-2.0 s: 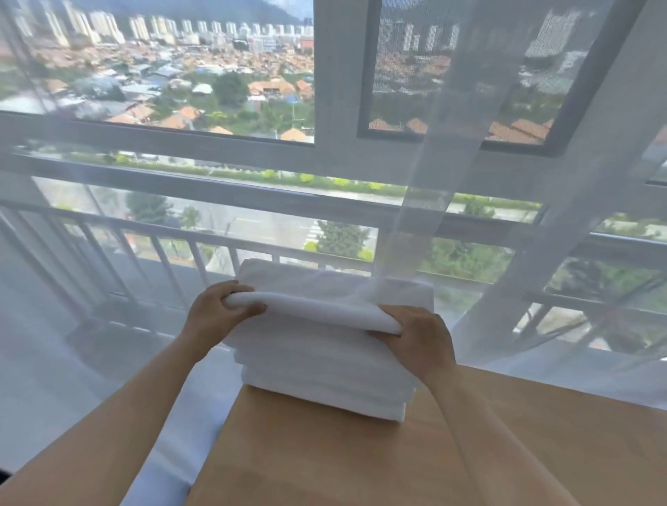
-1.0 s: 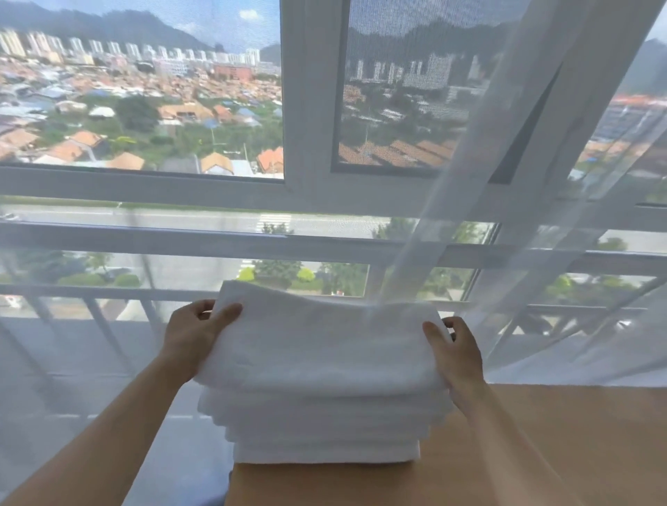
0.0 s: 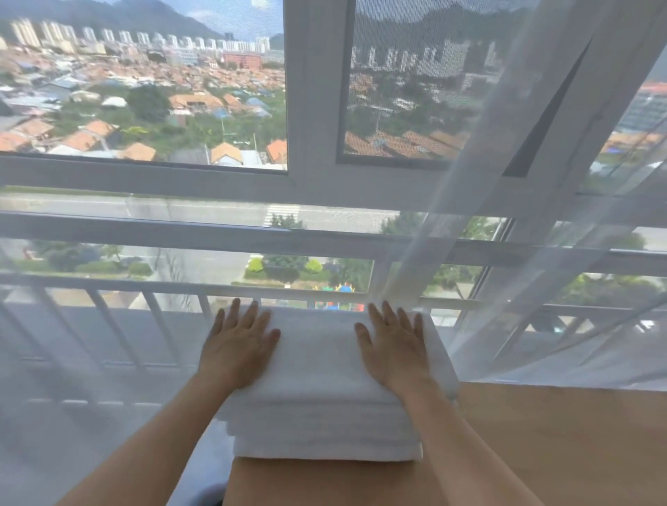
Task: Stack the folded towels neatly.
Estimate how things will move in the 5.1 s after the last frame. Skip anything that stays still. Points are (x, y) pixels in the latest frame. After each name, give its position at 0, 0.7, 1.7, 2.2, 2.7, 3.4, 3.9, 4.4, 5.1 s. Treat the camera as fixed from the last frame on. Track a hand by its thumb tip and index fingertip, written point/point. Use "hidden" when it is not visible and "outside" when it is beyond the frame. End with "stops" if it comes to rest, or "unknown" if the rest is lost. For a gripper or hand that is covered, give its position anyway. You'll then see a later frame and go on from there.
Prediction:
left hand: (275, 328)/(270, 305) (320, 348)/(322, 321) (499, 463)/(474, 419) outside outside outside outside outside outside
right hand: (362, 324)/(370, 303) (327, 345)/(326, 320) (528, 466)/(521, 416) outside outside outside outside outside outside

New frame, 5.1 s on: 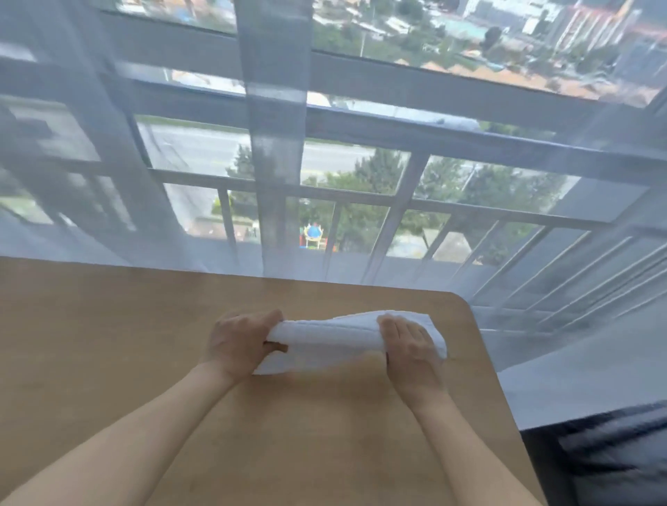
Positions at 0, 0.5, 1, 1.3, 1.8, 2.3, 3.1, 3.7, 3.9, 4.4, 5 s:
grid-textured white folded towel: (344, 337) (0, 361) outside outside outside outside outside outside outside outside outside
left hand: (285, 342)/(277, 325) outside outside outside outside outside outside outside outside outside outside
right hand: (404, 358)/(388, 329) (91, 378)/(47, 331) outside outside outside outside outside outside outside outside outside

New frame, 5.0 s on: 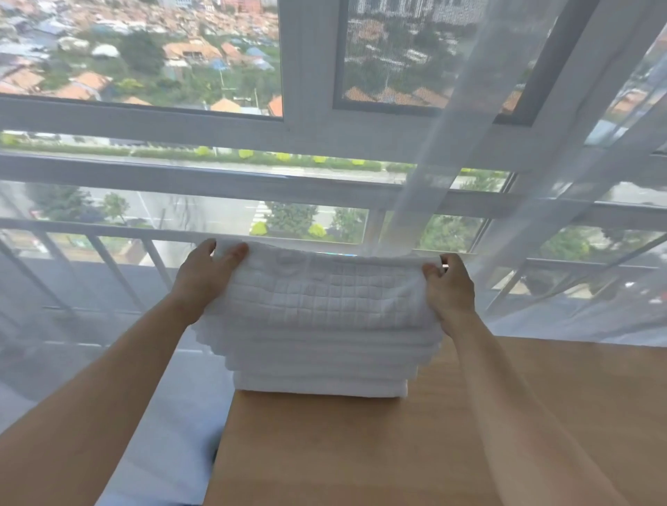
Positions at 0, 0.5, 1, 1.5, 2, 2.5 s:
left hand: (243, 242)/(216, 242) (251, 264)/(225, 261) (323, 281)/(325, 258) (322, 280)/(326, 254) (262, 274)/(254, 254) (263, 278)/(254, 251)
right hand: (429, 264)/(433, 266) (430, 278)/(427, 284) (348, 279)/(350, 259) (342, 279)/(338, 257) (390, 278)/(397, 268) (368, 277)/(380, 263)

